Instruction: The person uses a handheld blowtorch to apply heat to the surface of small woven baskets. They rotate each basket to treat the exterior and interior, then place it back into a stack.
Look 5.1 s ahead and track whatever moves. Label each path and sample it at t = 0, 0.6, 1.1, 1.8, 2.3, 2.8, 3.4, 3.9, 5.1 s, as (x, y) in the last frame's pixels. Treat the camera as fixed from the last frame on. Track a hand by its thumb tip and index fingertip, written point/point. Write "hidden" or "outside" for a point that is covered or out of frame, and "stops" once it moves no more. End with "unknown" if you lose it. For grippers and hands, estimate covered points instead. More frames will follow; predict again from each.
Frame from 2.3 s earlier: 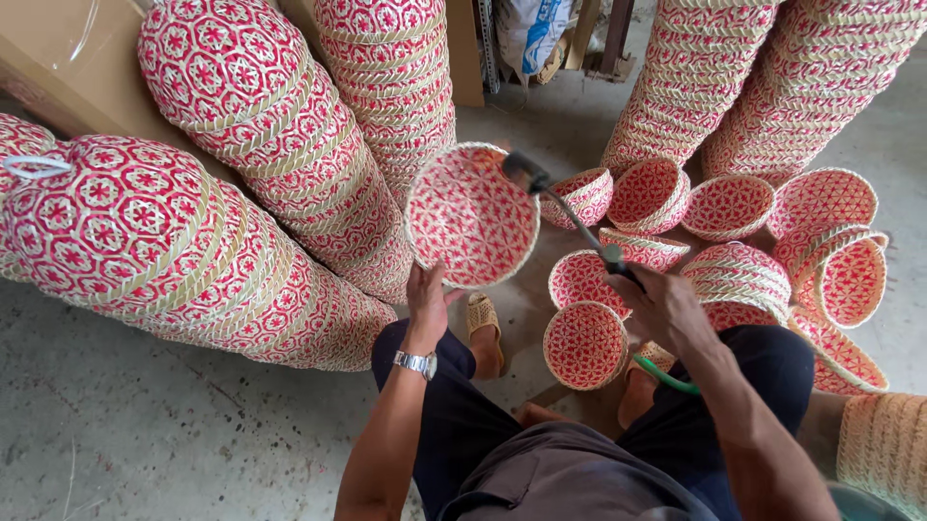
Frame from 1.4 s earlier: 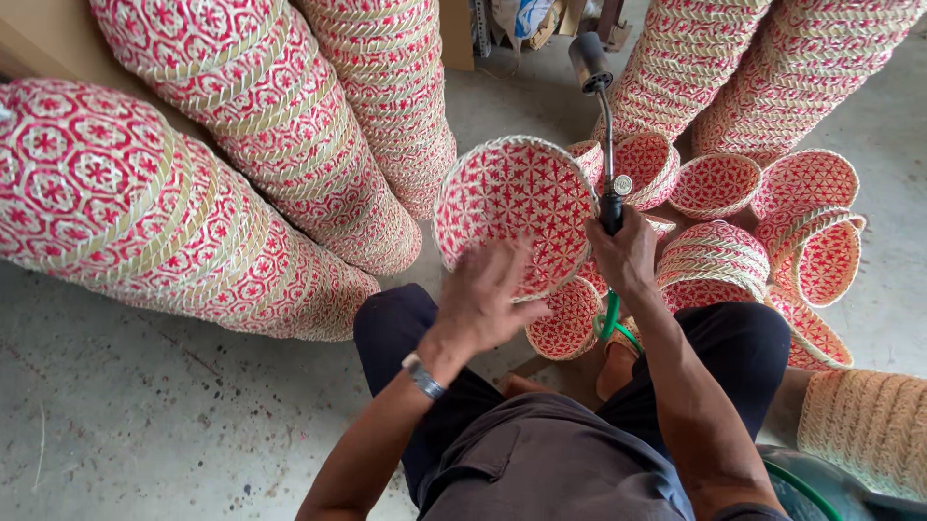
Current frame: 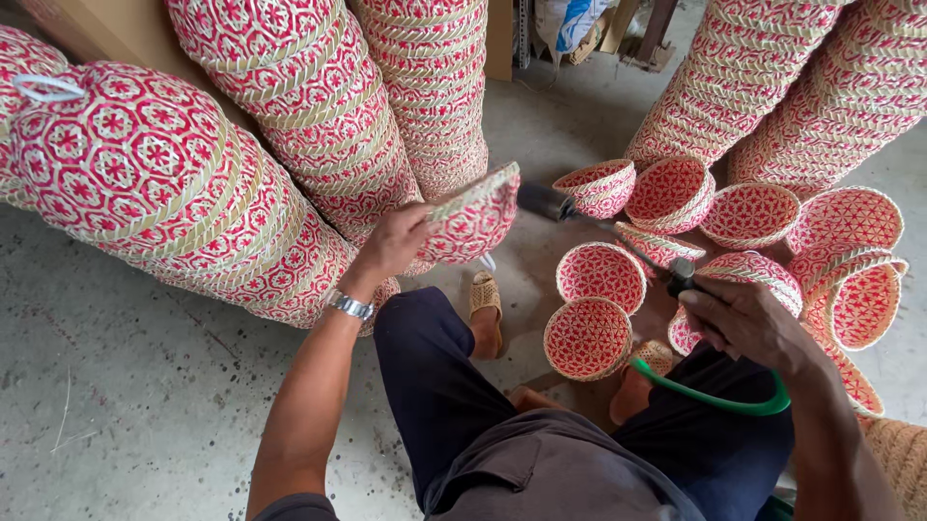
blowtorch with green hose: (626, 243) (640, 240) (599, 266) (620, 241) (614, 226) (629, 224) (610, 265) (622, 217) (622, 240)
small red and cream woven basket: (469, 216) (453, 192) (452, 179) (440, 171) (455, 181) (458, 181) (451, 172) (474, 198) (451, 178)
left hand: (434, 222)/(434, 226) (376, 212)/(400, 195) (384, 210)/(402, 194) (373, 182)/(386, 200) (393, 185)/(404, 196) (386, 186)/(396, 195) (384, 189)/(391, 181) (416, 184)/(425, 201) (469, 250)/(472, 239)
right hand: (687, 293)/(692, 320) (700, 298)/(704, 328) (664, 318)/(662, 342) (674, 300)/(677, 327) (665, 290)/(670, 321) (676, 284)/(682, 316) (672, 314)/(675, 339) (685, 265)/(679, 283) (676, 301)/(675, 313)

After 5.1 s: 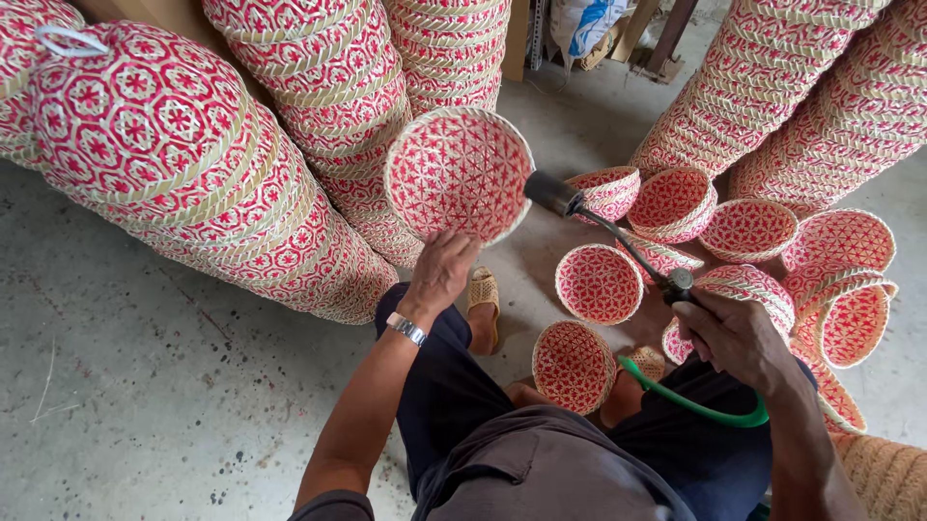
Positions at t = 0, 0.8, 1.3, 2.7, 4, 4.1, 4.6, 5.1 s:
blowtorch with green hose: (627, 245) (651, 163) (572, 238) (567, 221) (655, 226) (650, 240) (731, 203) (702, 181)
small red and cream woven basket: (459, 178) (568, 261) (517, 235) (506, 201) (472, 203) (456, 190) (500, 216) (485, 263)
left hand: (474, 250)/(477, 240) (534, 280)/(504, 237) (471, 272)/(470, 258) (472, 250)/(464, 231) (417, 226)/(428, 214) (396, 221)/(412, 199) (444, 232)/(454, 218) (493, 283)/(468, 296)
right hand: (678, 305)/(677, 318) (635, 245)/(653, 257) (620, 292)/(625, 287) (611, 290)/(615, 286) (700, 283)/(699, 317) (693, 299)/(698, 333) (739, 272)/(723, 283) (716, 234)/(707, 247)

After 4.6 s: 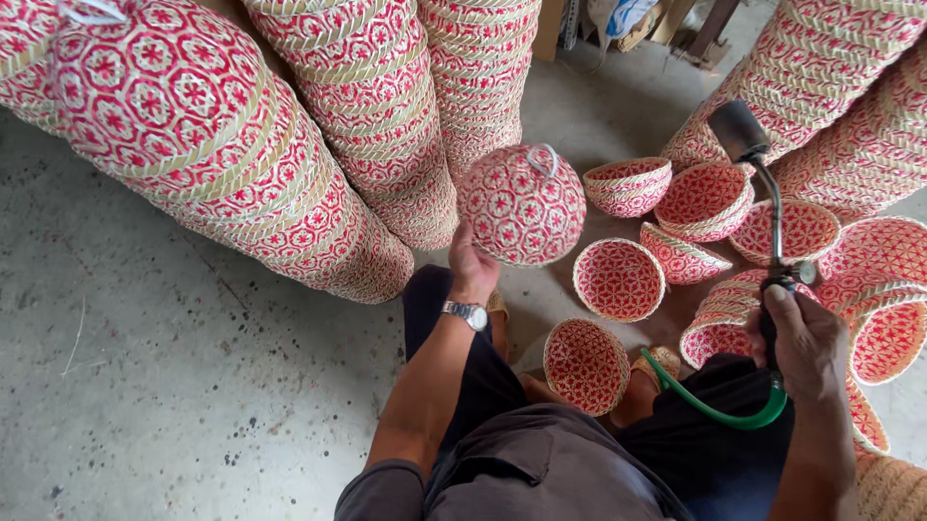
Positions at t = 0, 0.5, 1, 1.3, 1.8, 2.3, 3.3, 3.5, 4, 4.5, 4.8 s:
blowtorch with green hose: (776, 214) (744, 185) (750, 179) (744, 185) (729, 180) (722, 180) (647, 267) (646, 269) (645, 273) (634, 245) (611, 246)
small red and cream woven basket: (521, 204) (501, 250) (492, 254) (505, 236) (517, 236) stops
small red and cream woven basket: (618, 279) (618, 279) (618, 279) (618, 279) (607, 278) (594, 286) (484, 197) (476, 192) (460, 157) (472, 199) (484, 192)
left hand: (462, 217)/(474, 203) (508, 270)/(482, 281) (488, 269)/(463, 278) (499, 259)/(474, 260) (614, 264)/(604, 278) (593, 268)/(595, 276) (404, 197)/(428, 182) (400, 206)/(426, 186) (371, 179)/(398, 155) (408, 165)/(412, 194) (430, 188)/(443, 202)
right hand: (775, 290)/(755, 299) (754, 244)/(741, 256) (746, 246)/(738, 252) (739, 245)/(733, 259) (722, 241)/(715, 254) (720, 234)/(713, 250) (706, 326)/(713, 359) (702, 330)/(704, 364) (703, 342)/(703, 373) (696, 308)/(701, 337) (667, 303)/(669, 311)

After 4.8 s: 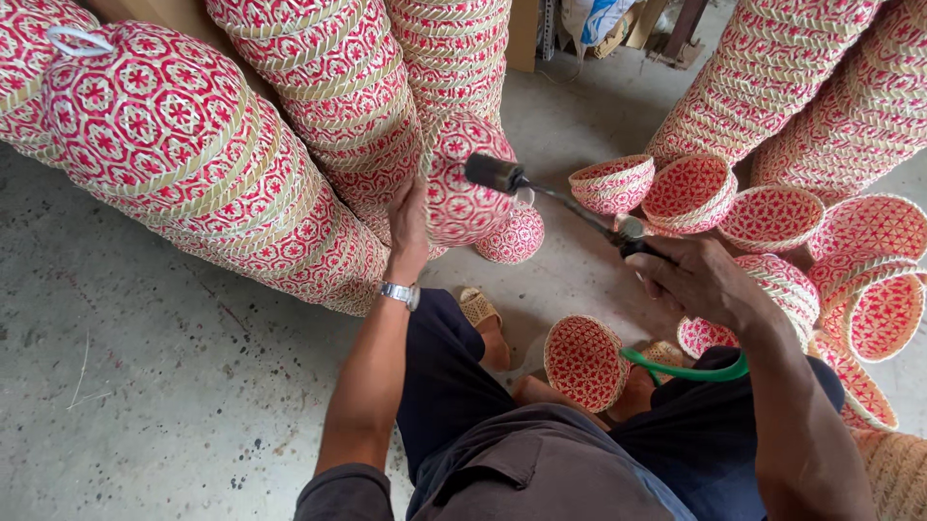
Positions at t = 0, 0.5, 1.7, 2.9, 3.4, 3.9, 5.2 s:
blowtorch with green hose: (582, 214) (596, 263) (637, 201) (657, 208) (630, 249) (622, 215) (662, 145)
small red and cream woven basket: (465, 179) (454, 173) (448, 172) (472, 194) (438, 162) (437, 176) (587, 258)
left hand: (416, 179)/(429, 192) (397, 206)/(414, 185) (372, 176)/(383, 162) (414, 192)/(426, 202) (385, 191)/(400, 168) (464, 225)/(466, 210) (514, 234)/(499, 199)
right hand: (636, 261)/(641, 270) (650, 303)/(655, 308) (687, 251)/(689, 271) (706, 252)/(718, 284) (686, 287)/(699, 319) (680, 265)/(686, 272) (651, 228)/(675, 236)

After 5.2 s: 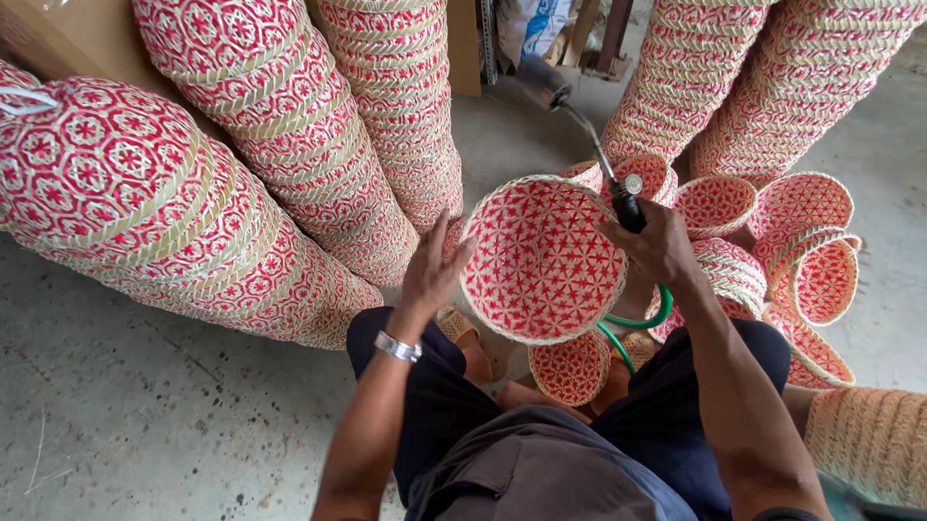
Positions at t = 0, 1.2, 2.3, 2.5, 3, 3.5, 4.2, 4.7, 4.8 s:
blowtorch with green hose: (600, 151) (525, 266) (576, 227) (568, 207) (563, 243) (614, 181) (608, 188) (598, 227) (616, 189)
small red and cream woven basket: (542, 259) (414, 197) (441, 215) (456, 221) (486, 221) (505, 260) (480, 231) (449, 230) (454, 233)
left hand: (476, 247)/(458, 216) (418, 262)/(392, 243) (425, 270)/(415, 253) (429, 269)/(419, 252) (455, 265)/(449, 248) (445, 271)/(454, 264) (464, 275)/(464, 264) (391, 248)/(402, 233) (399, 252)/(410, 239)
right hand: (602, 227)/(624, 233) (571, 308)/(574, 288) (624, 272)/(621, 266) (617, 258)/(623, 261) (587, 286)/(596, 279) (618, 254)/(635, 265) (631, 243)/(630, 265) (639, 265)/(653, 293) (645, 244)/(653, 272)

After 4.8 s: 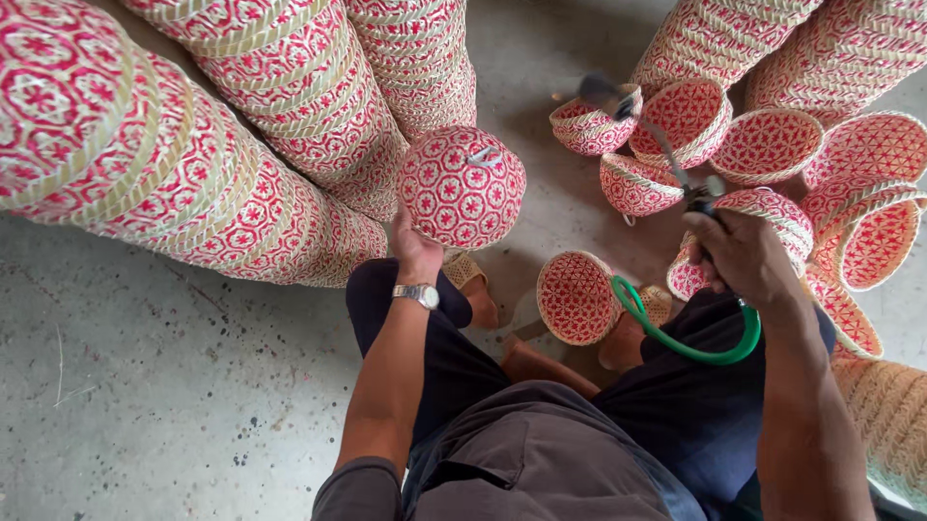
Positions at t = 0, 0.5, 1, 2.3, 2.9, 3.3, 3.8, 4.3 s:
blowtorch with green hose: (665, 149) (692, 114) (699, 96) (701, 100) (609, 172) (623, 166) (622, 191) (619, 189)
small red and cream woven basket: (462, 187) (502, 122) (517, 55) (495, 207) stops
small red and cream woven basket: (578, 297) (578, 297) (578, 297) (562, 299) (482, 156) (422, 151) (412, 128) (407, 93)
left hand: (399, 203)/(413, 187) (466, 209)/(449, 211) (519, 196)/(512, 170) (545, 255)/(548, 257) (433, 161)/(441, 167) (336, 161)/(352, 149) (331, 165)/(349, 137) (341, 154)/(360, 124)
right hand: (691, 221)/(695, 255) (704, 166)/(696, 188) (705, 155)/(697, 175) (704, 152)/(697, 179) (668, 204)/(674, 232) (674, 222)/(685, 255) (687, 249)/(692, 278) (679, 250)/(682, 267)

